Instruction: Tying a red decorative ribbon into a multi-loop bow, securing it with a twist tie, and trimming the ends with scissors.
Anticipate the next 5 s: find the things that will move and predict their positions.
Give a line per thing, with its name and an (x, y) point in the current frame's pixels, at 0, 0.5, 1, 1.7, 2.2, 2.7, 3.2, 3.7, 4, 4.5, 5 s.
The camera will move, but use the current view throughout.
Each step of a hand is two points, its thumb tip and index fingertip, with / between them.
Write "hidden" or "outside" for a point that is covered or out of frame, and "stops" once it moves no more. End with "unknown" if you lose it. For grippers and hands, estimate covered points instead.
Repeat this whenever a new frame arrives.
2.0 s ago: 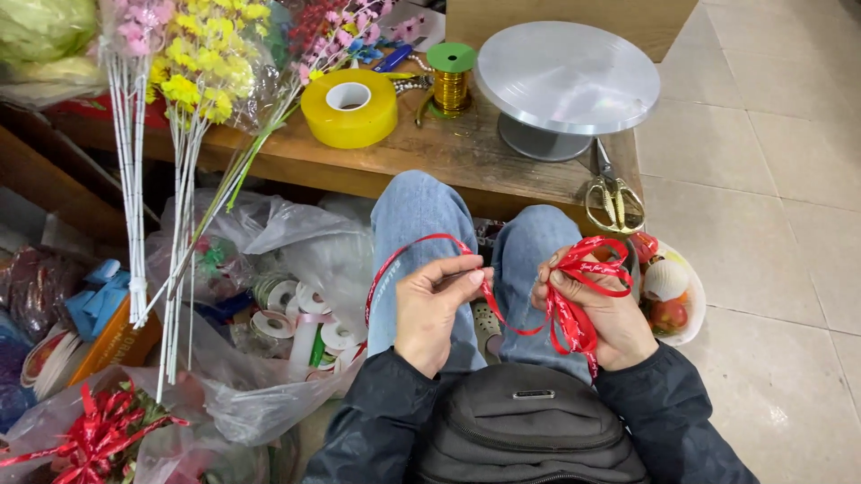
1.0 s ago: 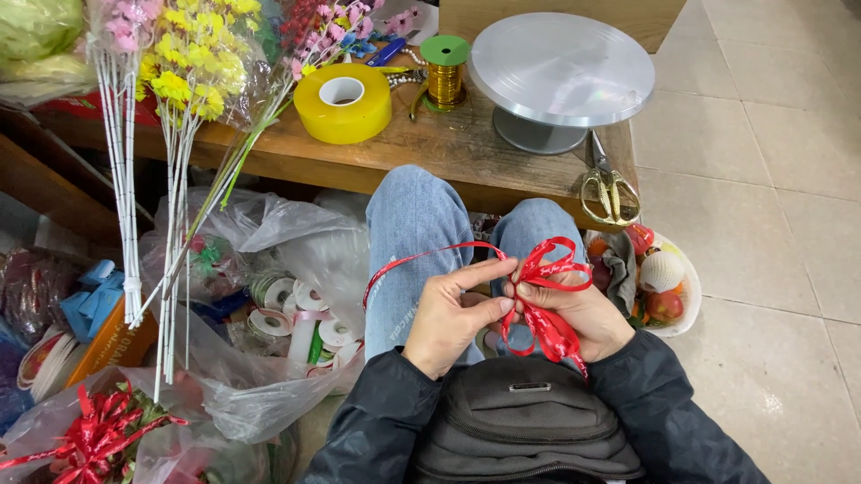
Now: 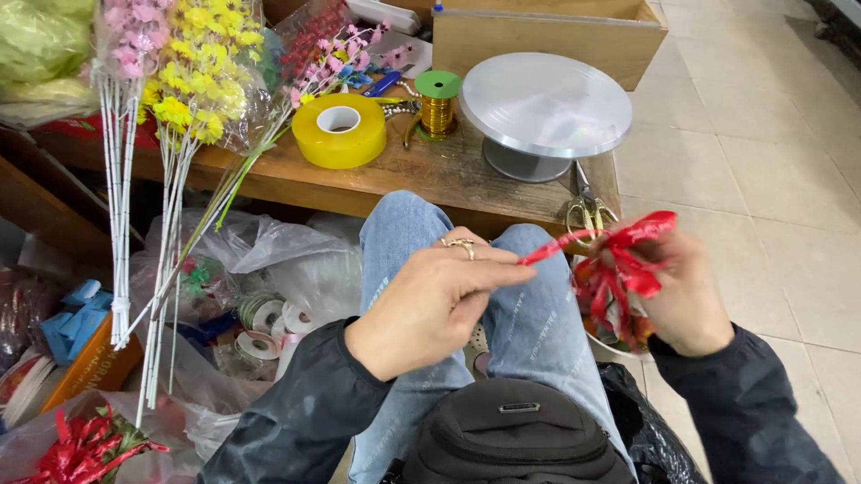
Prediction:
red printed ribbon bow: (616, 262) (528, 300) (523, 305) (536, 274) (594, 278) (597, 300) (567, 302) (535, 307) (521, 308) stops
left hand: (477, 285)/(532, 275) (470, 310)/(489, 270) (500, 320)/(505, 269) (471, 318)/(486, 287) (416, 318)/(424, 297) (415, 204)/(427, 201) (454, 261)/(444, 240) (469, 295)/(467, 269) (486, 319)/(484, 280) (492, 324)/(493, 279) (494, 327)/(491, 279)
right hand: (598, 252)/(598, 246) (503, 295)/(499, 284) (500, 311)/(493, 298) (524, 282)/(535, 275) (572, 275)/(588, 267) (585, 292)/(594, 280) (553, 291)/(560, 282) (505, 301)/(505, 289) (491, 307)/(488, 299) (488, 309)/(482, 297) (483, 309)/(482, 301)

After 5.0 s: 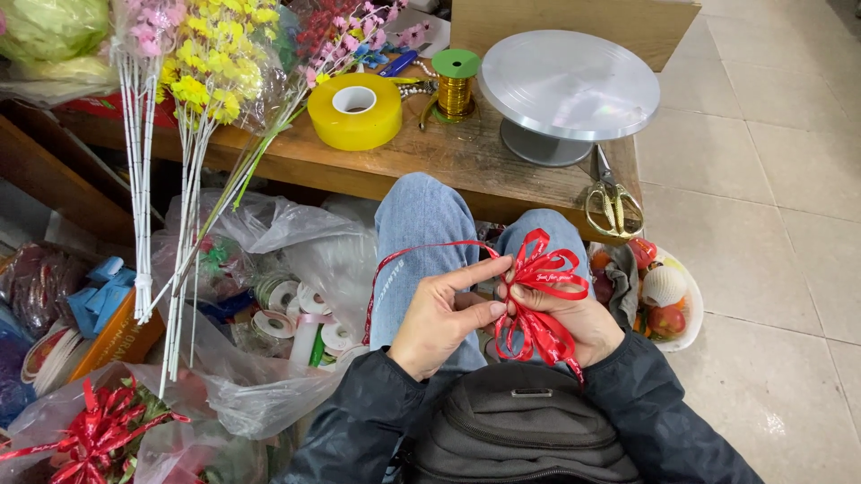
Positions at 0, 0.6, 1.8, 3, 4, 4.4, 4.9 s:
red printed ribbon bow: (535, 293) (619, 318) (533, 285) (544, 274) (591, 255) (603, 255) (578, 260)
left hand: (507, 310)/(505, 262) (482, 297)/(502, 290) (483, 293)/(490, 255) (491, 300)/(497, 251) (386, 254)/(399, 240) (349, 203)/(354, 189) (413, 218)/(395, 221)
right hand: (496, 292)/(495, 284) (631, 309)/(619, 304) (503, 279)/(501, 264) (524, 269)/(529, 254) (581, 255)/(573, 228) (588, 257)/(594, 231) (562, 262)/(562, 239)

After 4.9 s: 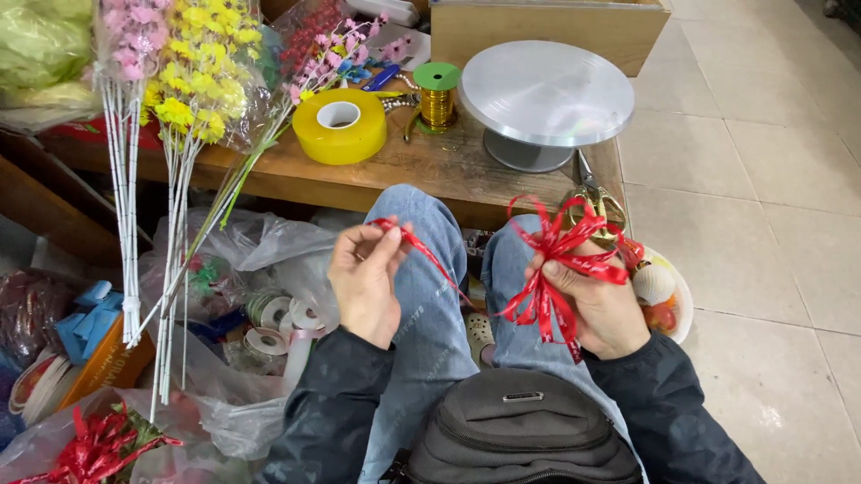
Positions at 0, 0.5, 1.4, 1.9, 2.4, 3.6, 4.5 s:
red printed ribbon bow: (558, 262) (493, 300) (545, 273) (573, 261) (568, 267) (499, 293) (498, 283)
left hand: (395, 228)/(378, 232) (467, 288)/(472, 279) (433, 256)/(424, 247) (392, 255)/(386, 229) (426, 265)/(427, 239) (481, 305)/(472, 253) (471, 296)/(464, 246)
right hand: (543, 265)/(542, 242) (490, 300)/(484, 281) (523, 266)/(526, 257) (565, 249)/(571, 239) (550, 252)/(558, 241) (471, 285)/(489, 275) (481, 282)/(481, 261)

